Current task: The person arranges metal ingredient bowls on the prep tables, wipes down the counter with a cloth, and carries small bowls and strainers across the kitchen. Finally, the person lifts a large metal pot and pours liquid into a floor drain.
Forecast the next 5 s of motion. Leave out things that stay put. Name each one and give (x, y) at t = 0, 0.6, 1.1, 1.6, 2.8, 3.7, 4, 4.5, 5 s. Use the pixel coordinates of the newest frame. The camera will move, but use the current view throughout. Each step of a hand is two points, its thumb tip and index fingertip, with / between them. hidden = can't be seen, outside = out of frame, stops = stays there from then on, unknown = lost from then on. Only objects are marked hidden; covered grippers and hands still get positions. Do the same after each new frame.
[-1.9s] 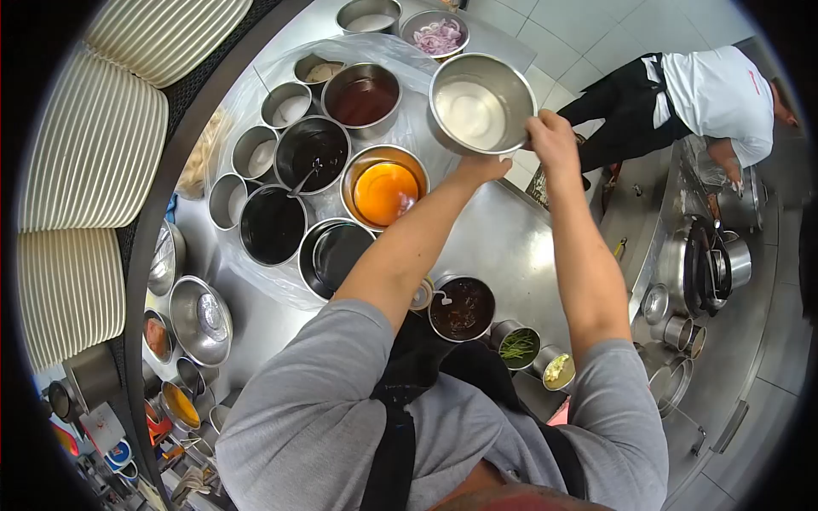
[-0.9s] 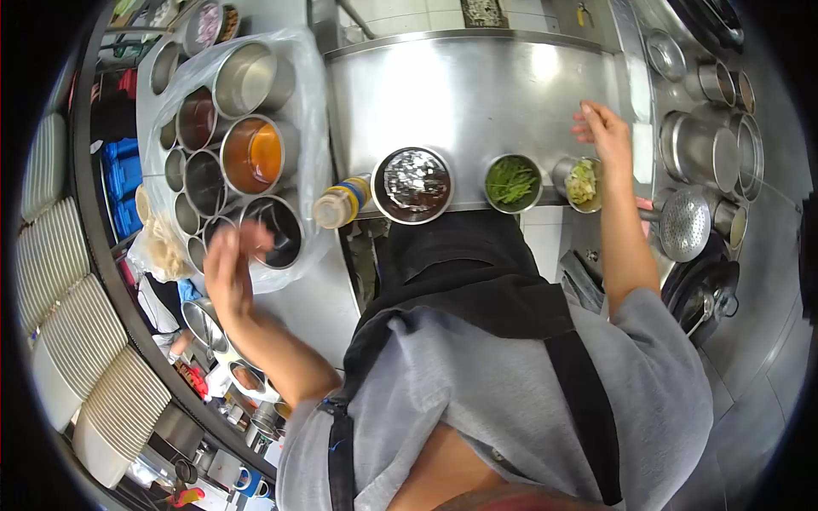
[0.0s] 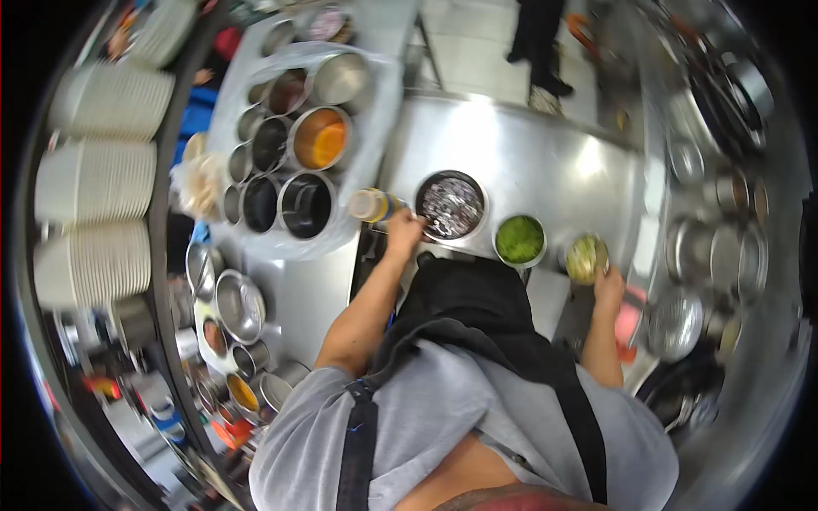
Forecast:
steel pot of dark brown sauce: (450, 206) (437, 179) (339, 71) (286, 1) (294, 15) stops
steel cup of green stems: (519, 240) (519, 240) (519, 240) (519, 240) (519, 240) (586, 244) (587, 255) (567, 228) (417, 17)
left hand: (422, 216)/(420, 219) (397, 203)/(394, 204) (299, 94)/(304, 95) (268, 16)/(271, 16) (298, 20)/(288, 22) (241, 29)/(243, 22) (262, 97)/(263, 80) (372, 239)/(362, 225) (387, 208)/(360, 193)
right hand: (599, 263)/(608, 263) (607, 239)/(613, 234) (600, 234)/(603, 228) (586, 266)/(590, 263) (553, 294)/(560, 297) (606, 260)/(611, 258) (609, 259)/(616, 253) (592, 226)/(596, 218) (456, 20)/(455, 21)

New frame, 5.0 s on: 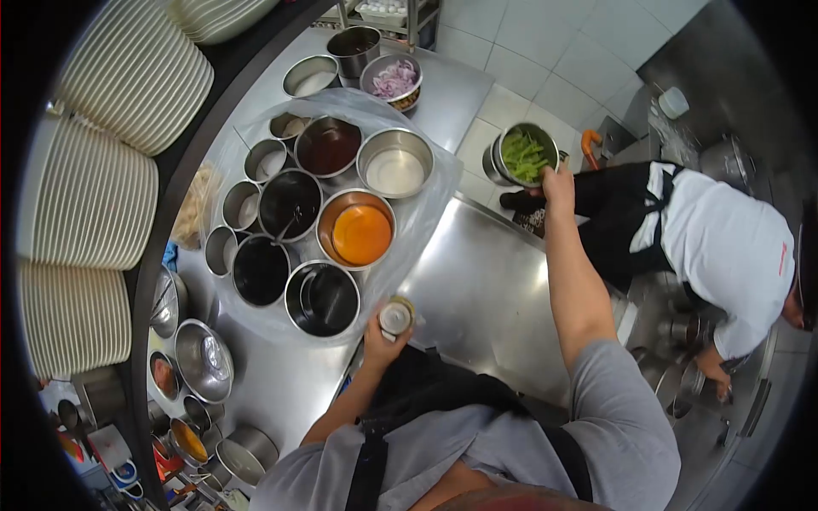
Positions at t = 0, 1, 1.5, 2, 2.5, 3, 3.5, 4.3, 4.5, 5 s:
steel cup of green stems: (524, 155) (402, 38) (402, 38) hidden hidden hidden hidden hidden hidden hidden
bottle with yellow label: (395, 318) (401, 314) (462, 227) (432, 71) stops
white cloth: (624, 326) (624, 326) (624, 326) (624, 326) (624, 326) (624, 326) (624, 326) (619, 331) (621, 324) (627, 350)
left hand: (408, 325)/(381, 300) (414, 323)/(392, 293) (482, 246)/(457, 194) (466, 65)/(456, 52) (476, 106)/(455, 71) (495, 385)/(499, 372) (504, 375)/(501, 367) (623, 339)/(629, 329) (630, 326)/(632, 320) (635, 350)/(638, 347)
right hand: (546, 165)/(540, 162) (486, 146)/(479, 154) (547, 320)/(540, 322) (547, 373)/(541, 374) (532, 424)/(524, 427) (514, 457)/(507, 456) (476, 503)/(468, 503) (509, 498)/(501, 499) (489, 498)/(481, 499) (489, 496)/(484, 498)

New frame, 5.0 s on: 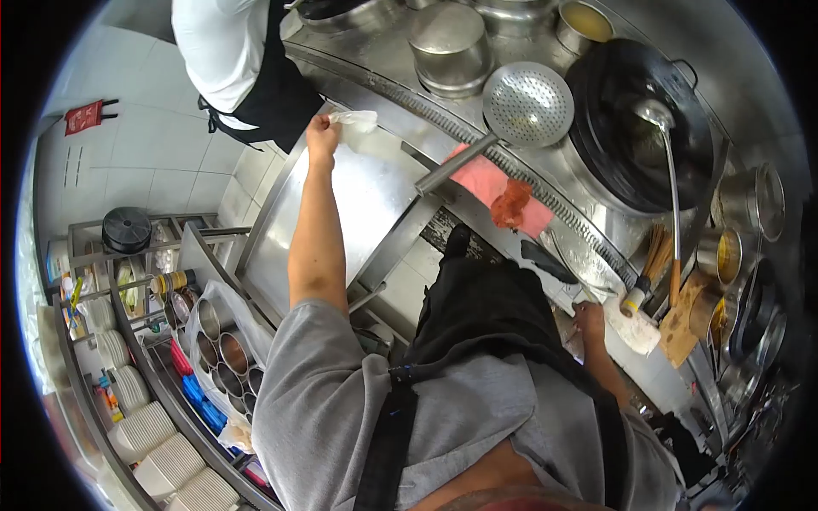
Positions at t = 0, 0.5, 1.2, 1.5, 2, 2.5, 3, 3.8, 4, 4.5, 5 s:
white cloth: (353, 120) (392, 117) (532, 211) (592, 338) (620, 400) (631, 431) (570, 504) hidden hidden hidden hidden
left hand: (337, 119)/(334, 115) (390, 108)/(385, 103) (551, 228)/(565, 219) (592, 353)/(600, 352) (590, 349)/(591, 341) (633, 437)/(634, 434) (574, 508)/(570, 508) outside outside (527, 497)/(525, 497) (542, 483)/(542, 482)
right hand: (575, 301)/(578, 306) (566, 316)/(565, 325) (513, 404)/(502, 410) (513, 447)/(509, 446) outside outside outside outside outside outside outside

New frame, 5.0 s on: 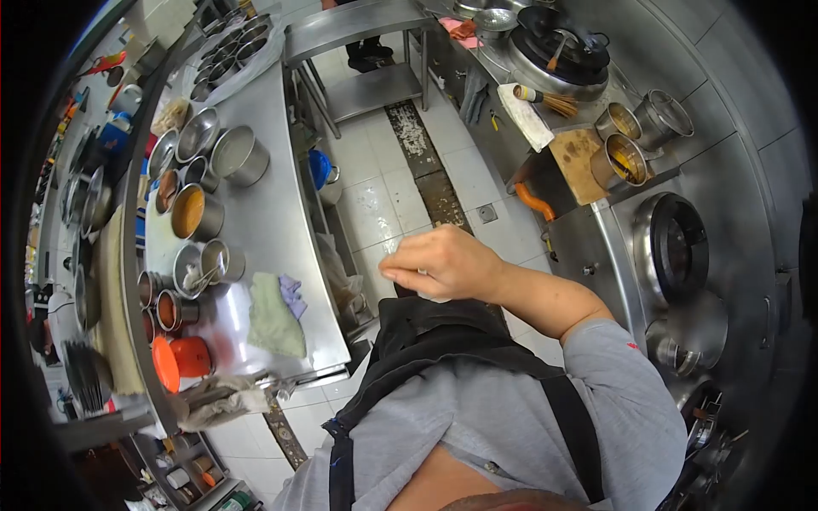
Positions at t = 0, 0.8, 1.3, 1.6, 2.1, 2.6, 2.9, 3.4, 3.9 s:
orange rag: (464, 29) (464, 29) (464, 29) (460, 29) (444, 14) (317, 59) (161, 51) (141, 73) (144, 79)
left hand: (364, 364)/(365, 368) (357, 198)/(358, 204) (370, 143)/(371, 145) (350, 175)/(345, 181) (375, 109)/(367, 111) (319, 59)/(310, 61) (173, 41)/(165, 52) (161, 62)/(149, 73) (340, 105)/(336, 104)
right hand: (397, 277)/(393, 268) (538, 205)/(540, 211) (478, 35)/(480, 37) (465, 22)/(479, 20) (446, 14)/(451, 8) (342, 41)/(332, 30) (355, 57)/(352, 54) (386, 70)/(388, 68) (449, 40)/(452, 38)

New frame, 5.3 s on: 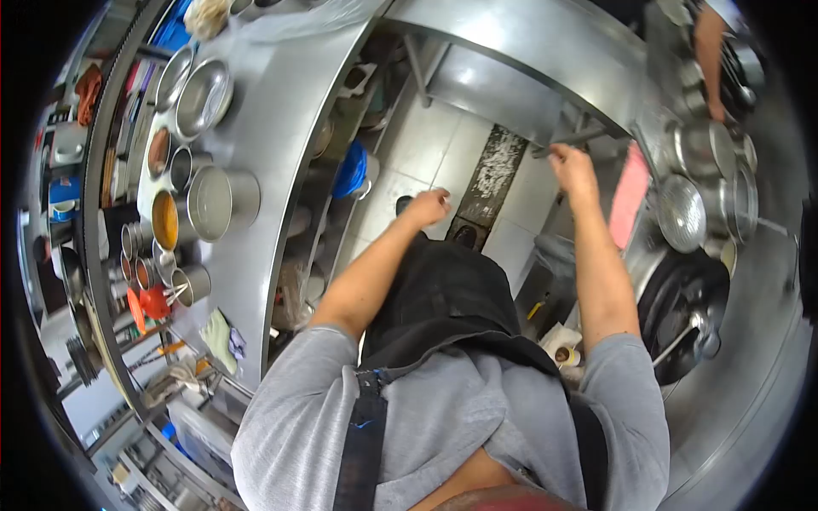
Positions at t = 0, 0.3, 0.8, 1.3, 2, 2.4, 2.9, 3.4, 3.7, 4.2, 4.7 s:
perforated steel strainer bowl: (204, 97) (204, 97) (204, 97) (204, 97) (204, 97) (204, 97) (195, 79) (182, 91) stops
steel cup with blue brush: (188, 167) (188, 167) (188, 167) (188, 167) (188, 167) (188, 167) (188, 167) (188, 167) (188, 167) (186, 165) (187, 136)
left hand: (448, 202)/(447, 192) (390, 272)/(387, 274) (355, 201)/(357, 204) (360, 216)/(358, 213) (164, 111)/(170, 118) (170, 101)/(173, 100) (148, 123)/(150, 123) (164, 117)/(163, 119) (160, 179)/(163, 183) (189, 160)/(191, 162) (194, 138)/(198, 140)
right hand: (554, 153)/(555, 142) (533, 128)/(535, 119) (478, 261)/(480, 256) (491, 273)/(492, 270) (383, 125)/(385, 122) (220, 91)/(231, 94) (220, 69)/(226, 74) (234, 84)/(240, 88) (303, 115)/(306, 121) (392, 121)/(394, 125) (406, 137)/(410, 143)

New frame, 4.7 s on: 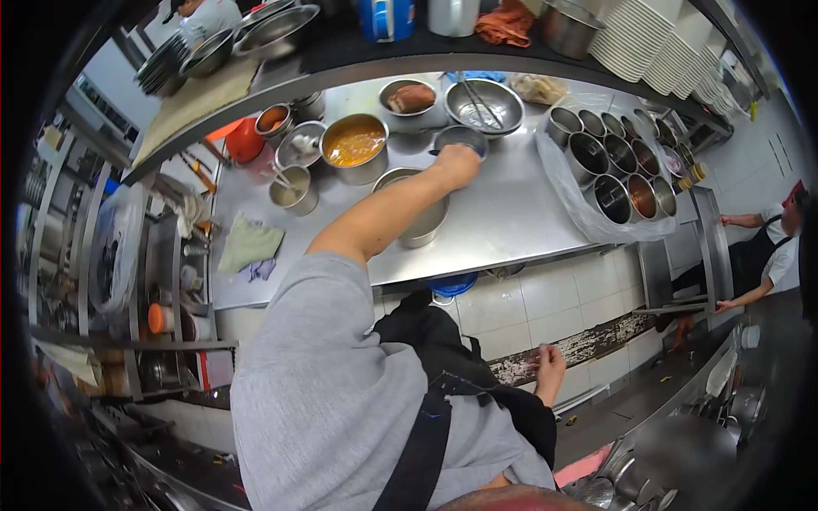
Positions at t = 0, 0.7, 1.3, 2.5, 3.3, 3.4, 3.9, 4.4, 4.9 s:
orange rag: (505, 23) (505, 23) (505, 23) (505, 23) (585, 81) (602, 118) (593, 140) (517, 24) (486, 31)
steel cup with blue brush: (460, 146) (530, 105) (581, 14) (417, 52) (527, 6) (541, 8) outside outside hidden
steel pot of white powder: (569, 28) (569, 28) (623, 88) (570, 20) (572, 20) (572, 20) (572, 20) (572, 20) hidden
left hand: (469, 164)/(465, 165) (507, 124)/(510, 111) (561, 13)/(565, 3) (379, 80)/(385, 75) (503, 22)/(507, 11) (525, 21)/(527, 10) (517, 1)/outside outside (337, 52)/(364, 24)
right hand: (543, 343)/(539, 346) (600, 47)/(620, 33) (643, 102)/(658, 103) (579, 20)/(593, 20) (593, 80)/(605, 58) (610, 119)/(625, 97) (606, 142)/(622, 118) (531, 18)/(564, 18) (521, 92)/(515, 75)

